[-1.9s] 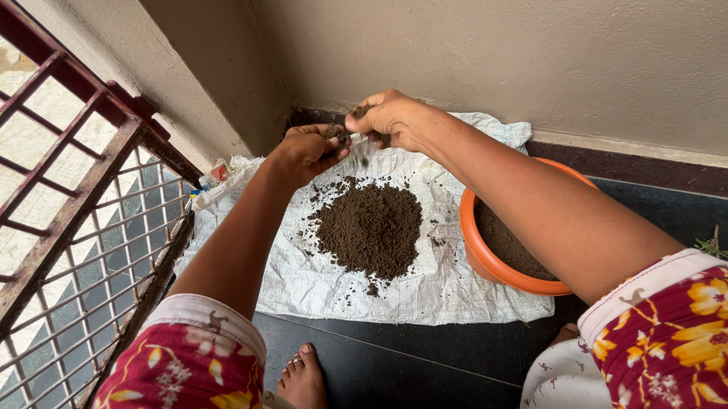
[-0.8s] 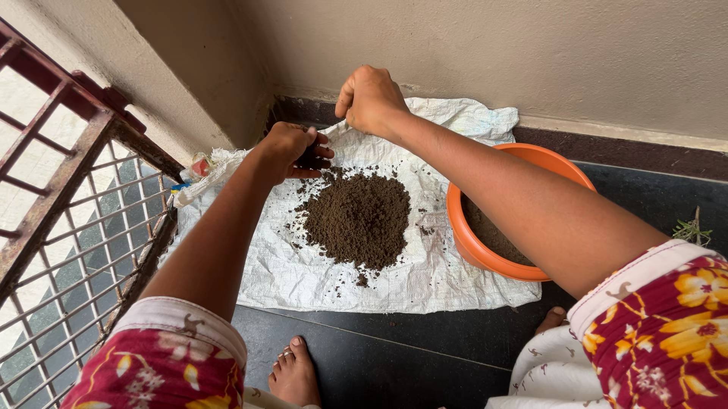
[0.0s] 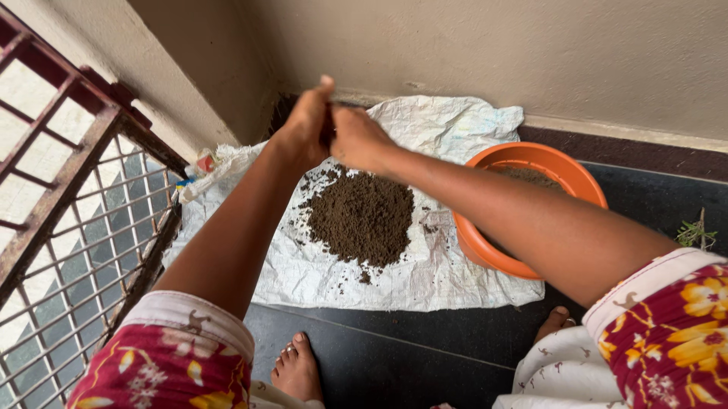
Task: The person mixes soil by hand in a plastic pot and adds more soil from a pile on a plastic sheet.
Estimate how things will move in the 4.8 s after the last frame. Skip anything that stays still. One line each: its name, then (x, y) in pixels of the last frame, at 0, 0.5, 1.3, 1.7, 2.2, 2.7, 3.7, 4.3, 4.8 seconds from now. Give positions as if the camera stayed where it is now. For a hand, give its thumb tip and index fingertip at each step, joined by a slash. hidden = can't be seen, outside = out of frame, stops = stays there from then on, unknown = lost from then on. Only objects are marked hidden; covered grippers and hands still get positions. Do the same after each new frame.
orange plastic pot: (527, 211) (527, 211) (527, 211) (532, 199) (530, 195) (524, 200) (533, 204) (532, 208) (528, 210)
left hand: (320, 80)/(350, 105) (333, 108)/(340, 111) (408, 172)/(417, 138) (464, 235)/(460, 168) (466, 239)/(464, 163) (462, 239)/(463, 163) stops
right hand: (338, 141)/(322, 115) (362, 97)/(355, 98) (519, 209)/(527, 187) (514, 201)/(533, 186) (508, 196)/(530, 176) (491, 209)/(503, 186) (470, 197)/(477, 190) (466, 208)/(467, 234) (467, 202)/(471, 223)

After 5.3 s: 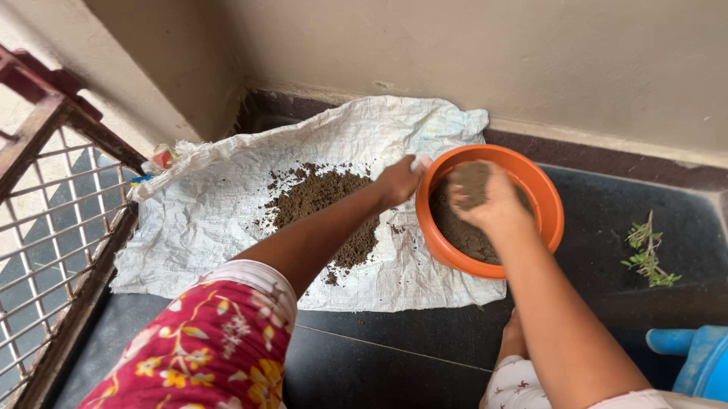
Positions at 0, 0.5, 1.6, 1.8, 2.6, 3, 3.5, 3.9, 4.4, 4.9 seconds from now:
left hand: (434, 160)/(414, 156) (308, 101)/(353, 118) (310, 126)/(320, 142) (313, 132)/(322, 140) (315, 143)/(316, 156) (315, 138)/(313, 158) (314, 135)/(321, 155) (316, 151)/(314, 149) (317, 141)/(317, 150) (322, 147)/(319, 148)
right hand: (488, 166)/(471, 169) (345, 87)/(339, 105) (306, 122)/(307, 132) (316, 137)/(308, 134) (322, 135)/(325, 137) (320, 133)/(324, 145) (326, 136)/(324, 145) (311, 156)/(312, 145) (321, 145)/(318, 141) (322, 143)/(325, 148)

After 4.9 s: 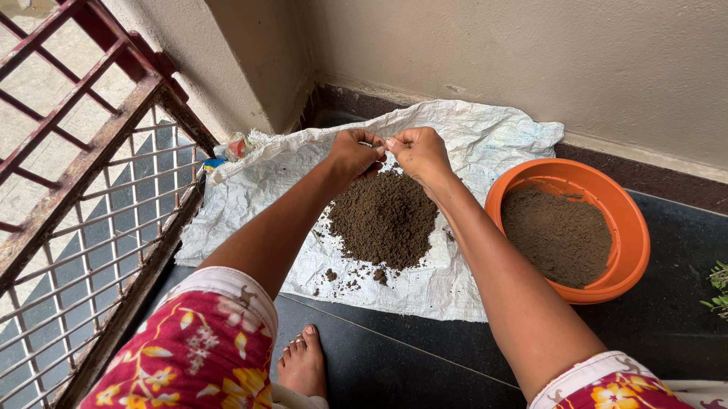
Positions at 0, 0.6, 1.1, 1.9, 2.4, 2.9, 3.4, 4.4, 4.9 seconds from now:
left hand: (386, 147)/(382, 148) (383, 160)/(387, 156) (381, 141)/(382, 151) (392, 151)/(390, 155) (455, 234)/(459, 189) (490, 260)/(498, 194) (493, 261)/(482, 234) (493, 249)/(485, 230) (484, 236)/(484, 217)
right hand: (387, 143)/(389, 149) (395, 129)/(403, 157) (390, 154)/(394, 151) (421, 171)/(418, 155) (535, 244)/(554, 208) (514, 263)/(560, 207) (521, 253)/(543, 202) (510, 220)/(520, 198) (500, 225)/(501, 230)

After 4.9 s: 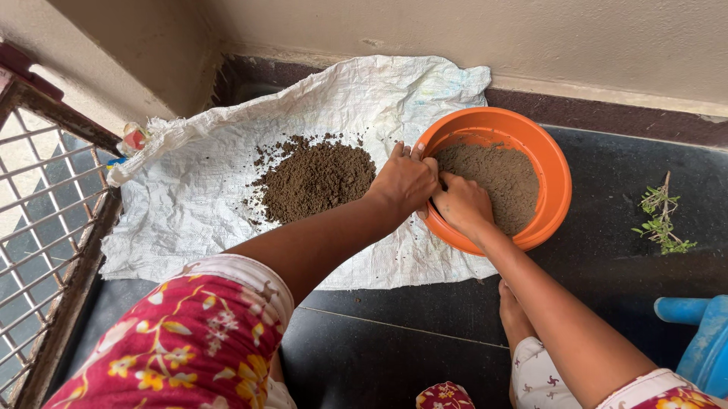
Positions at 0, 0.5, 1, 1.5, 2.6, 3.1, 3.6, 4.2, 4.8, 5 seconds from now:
left hand: (414, 199)/(412, 179) (418, 205)/(413, 172) (418, 95)/(412, 117) (252, 58)/(310, 81) (265, 99)/(281, 113) (270, 100)/(281, 120) (278, 126)/(281, 125) (280, 127)/(271, 120) (235, 100)/(239, 122) (224, 127)/(224, 140)
right hand: (430, 184)/(434, 189) (441, 170)/(437, 191) (483, 93)/(462, 99) (290, 36)/(284, 55) (268, 77)/(259, 91) (274, 85)/(256, 85) (273, 53)/(286, 93) (282, 93)/(280, 89) (321, 75)/(314, 80) (331, 74)/(324, 79)

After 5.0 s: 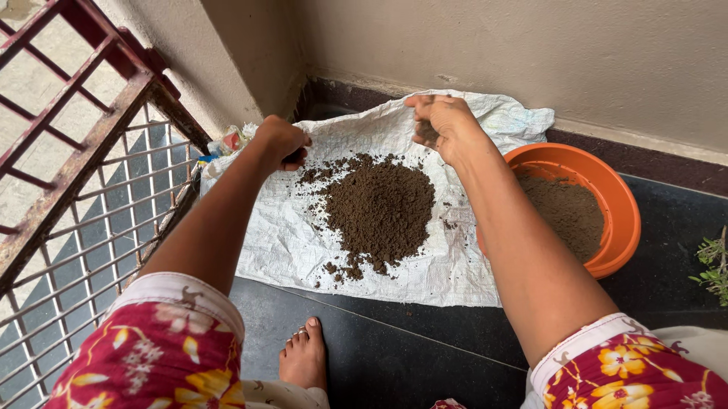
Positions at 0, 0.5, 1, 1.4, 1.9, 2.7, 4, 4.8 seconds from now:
left hand: (309, 136)/(307, 147) (318, 145)/(317, 147) (334, 159)/(333, 157) (346, 146)/(334, 157) (351, 162)/(360, 150) (371, 161)/(371, 161) (467, 211)/(481, 183) (499, 248)/(481, 212)
right hand: (417, 102)/(410, 105) (419, 98)/(420, 107) (406, 114)/(398, 118) (389, 122)/(390, 126) (385, 129)/(383, 124) (500, 149)/(482, 138) (561, 227)/(564, 201) (498, 189)/(517, 174)

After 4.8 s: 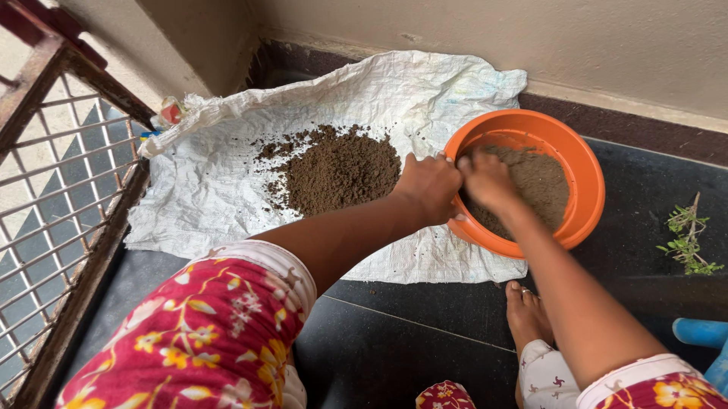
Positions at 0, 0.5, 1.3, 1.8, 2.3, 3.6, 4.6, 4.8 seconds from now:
left hand: (460, 225)/(442, 188) (451, 218)/(433, 195) (439, 182)/(428, 168) (356, 58)/(378, 92) (252, 27)/(315, 72) (303, 53)/(336, 95) (317, 104)/(314, 122) (311, 141)/(312, 126)
right hand: (464, 161)/(485, 144) (459, 190)/(454, 198) (536, 143)/(515, 147) (423, 34)/(399, 54) (272, 39)/(285, 57) (319, 72)/(327, 86) (316, 78)/(341, 94) (347, 106)/(339, 101)

